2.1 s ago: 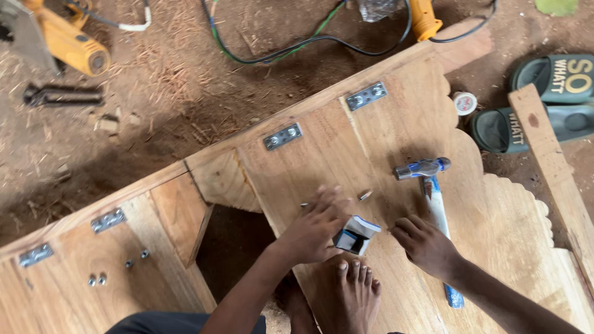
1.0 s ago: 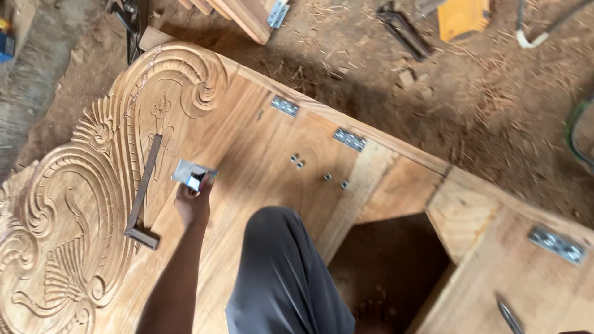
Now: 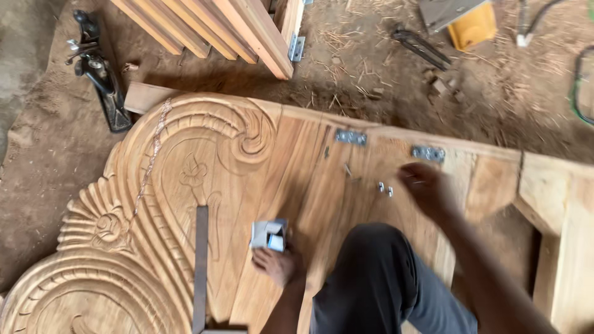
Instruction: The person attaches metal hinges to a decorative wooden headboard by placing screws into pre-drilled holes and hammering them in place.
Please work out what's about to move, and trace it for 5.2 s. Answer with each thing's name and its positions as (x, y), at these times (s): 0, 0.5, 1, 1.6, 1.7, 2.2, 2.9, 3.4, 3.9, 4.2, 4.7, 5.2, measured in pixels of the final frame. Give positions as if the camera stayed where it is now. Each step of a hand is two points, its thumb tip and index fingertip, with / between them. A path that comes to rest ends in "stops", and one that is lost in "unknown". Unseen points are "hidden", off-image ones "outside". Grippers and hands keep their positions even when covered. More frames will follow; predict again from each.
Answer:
small blue cardboard screw box: (269, 236) (241, 211) (413, 197) (386, 191) (389, 192) (390, 192) (326, 156) (331, 165) (320, 157) stops
blue and white ball-peen hammer: hidden hidden hidden hidden hidden hidden hidden hidden hidden hidden (504, 251) (483, 239)
left hand: (290, 236)/(260, 240) (259, 228)/(237, 226) (394, 200)/(405, 194) (380, 192)/(397, 160) (373, 194)/(395, 165) (368, 199)/(381, 177) (337, 165)/(321, 147) (349, 172)/(338, 147) (417, 159)/(415, 140) (413, 149)/(412, 136) (379, 158)/(383, 151) (378, 166)/(376, 162)
right hand: (400, 176)/(401, 171) (414, 222)/(400, 223) (432, 187)/(409, 178) (409, 177)/(394, 171) (404, 178)/(390, 172) (378, 192)/(380, 178) (405, 141)/(396, 144) outside (465, 280)/(467, 253) (458, 277)/(461, 252) (466, 274)/(473, 261) (482, 275)/(488, 274)

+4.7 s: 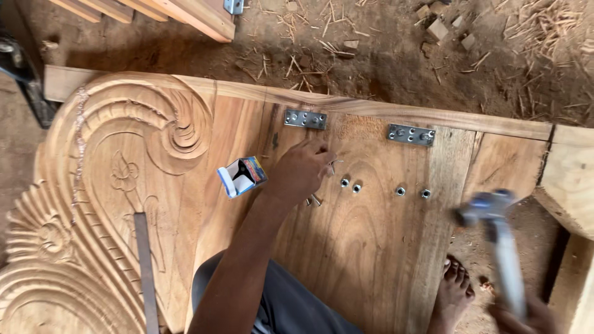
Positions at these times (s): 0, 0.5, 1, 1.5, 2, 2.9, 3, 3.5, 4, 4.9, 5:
blue and white ball-peen hammer: (501, 246) (472, 242) (467, 234) (471, 239) (473, 237) (520, 168) (478, 181) (503, 205) (524, 231) (526, 216) (522, 212)
left hand: (326, 167)/(332, 156) (329, 175)/(328, 168) (345, 175)/(343, 166) (391, 136)/(395, 128) (391, 135)/(398, 127) (395, 141)/(392, 103) (373, 132)/(377, 109) (337, 171)/(342, 165) (425, 126)/(432, 117) (415, 124)/(419, 118) (415, 123)/(418, 117)
right hand: (453, 272)/(462, 257) (463, 291)/(472, 287) (456, 288)/(463, 279) (471, 290)/(467, 286) (472, 288)/(470, 283) (501, 238)/(518, 231) (473, 222)/(488, 219) (500, 261)/(524, 268) (518, 283)/(527, 286) (518, 268)/(527, 272) (514, 264)/(525, 266)

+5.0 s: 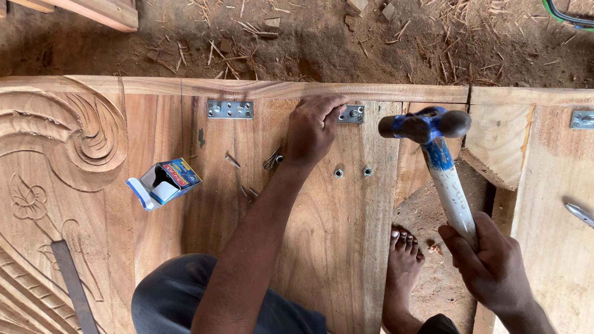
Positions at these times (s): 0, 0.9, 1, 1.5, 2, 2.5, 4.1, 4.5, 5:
blue and white ball-peen hammer: (445, 181) (393, 139) (399, 132) (451, 161) (452, 179) (454, 181) (413, 137) (460, 149) (447, 170)
left hand: (342, 106)/(345, 100) (290, 123)/(287, 99) (278, 150)/(271, 136) (284, 157)/(276, 153) (287, 140)/(278, 137) (356, 106)/(359, 99) (306, 102)/(305, 64) (289, 156)/(293, 155) (334, 114)/(338, 104)
right hand: (443, 231)/(453, 231) (409, 185)/(422, 186) (411, 179)/(430, 181) (450, 214)/(452, 225) (453, 224)/(456, 240) (454, 223)/(457, 240) (441, 193)/(453, 187) (458, 200)/(453, 214) (452, 210)/(450, 229)

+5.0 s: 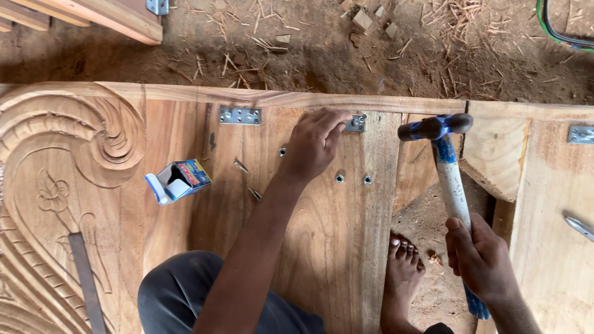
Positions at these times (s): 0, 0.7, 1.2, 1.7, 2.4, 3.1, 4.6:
blue and white ball-peen hammer: (449, 181) (448, 185) (453, 185) (453, 187) (452, 186) (414, 165) (369, 183)
left hand: (341, 125)/(345, 115) (422, 52)/(424, 54) (426, 52)/(435, 27) (348, 127)/(349, 120) (342, 124)/(346, 119) (345, 128)/(348, 103) (261, 111)/(261, 102)
right hand: (454, 220)/(452, 239) (455, 227)/(455, 228) (455, 224)/(453, 229) (451, 224)/(452, 240) (453, 228)/(452, 241) (426, 217)/(435, 221) (376, 224)/(392, 238)

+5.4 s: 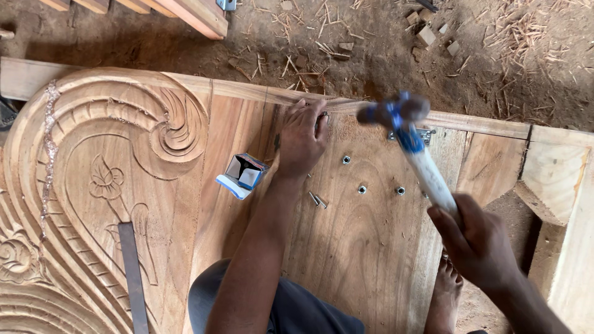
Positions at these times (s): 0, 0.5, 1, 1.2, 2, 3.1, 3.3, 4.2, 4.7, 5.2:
blue and white ball-peen hammer: (422, 162) (449, 118) (408, 147) (423, 161) (415, 167) (416, 119) (368, 128) (409, 148) (405, 151) (382, 148)
left hand: (324, 117)/(323, 101) (325, 123)/(315, 93) (304, 169)/(307, 169) (312, 139)/(309, 137) (302, 115)/(303, 104) (293, 129)/(275, 91) (308, 161)/(307, 146) (294, 131)/(295, 121) (288, 123)/(290, 115) (292, 123)/(292, 115)
right hand: (433, 213)/(438, 215) (435, 187)/(442, 184) (415, 193)/(419, 205) (430, 205)/(432, 220) (425, 212)/(432, 231) (387, 180)/(398, 175) (384, 171)/(395, 175) (422, 194)/(429, 210) (417, 197)/(429, 213) (396, 197)/(411, 209)

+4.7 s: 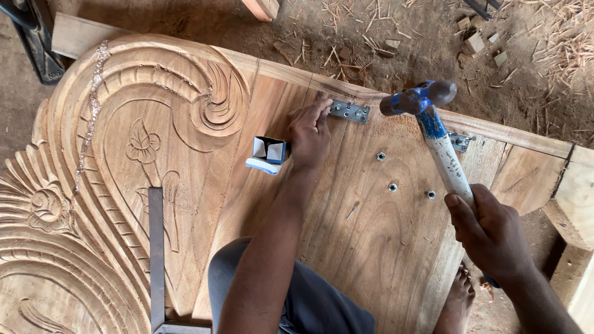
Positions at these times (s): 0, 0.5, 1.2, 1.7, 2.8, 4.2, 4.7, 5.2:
blue and white ball-peen hammer: (443, 150) (421, 145) (378, 133) (362, 133) (461, 154) (441, 126) (434, 125) (405, 185)
metal screw: (352, 212) (352, 212) (352, 212) (352, 212) (349, 120) hidden hidden hidden
left hand: (325, 109)/(328, 100) (328, 109)/(330, 101) (326, 111)/(320, 88) (311, 120)/(302, 88) (344, 116)/(342, 110) (350, 111)/(342, 89) (348, 114)/(342, 91) (323, 109)/(324, 94)
right hand: (449, 198)/(458, 216) (430, 195)/(442, 209) (397, 174)/(408, 181) (384, 173)/(399, 177) (466, 206)/(466, 219) (451, 191)/(462, 196) (447, 186)/(457, 192) (423, 228)/(439, 227)

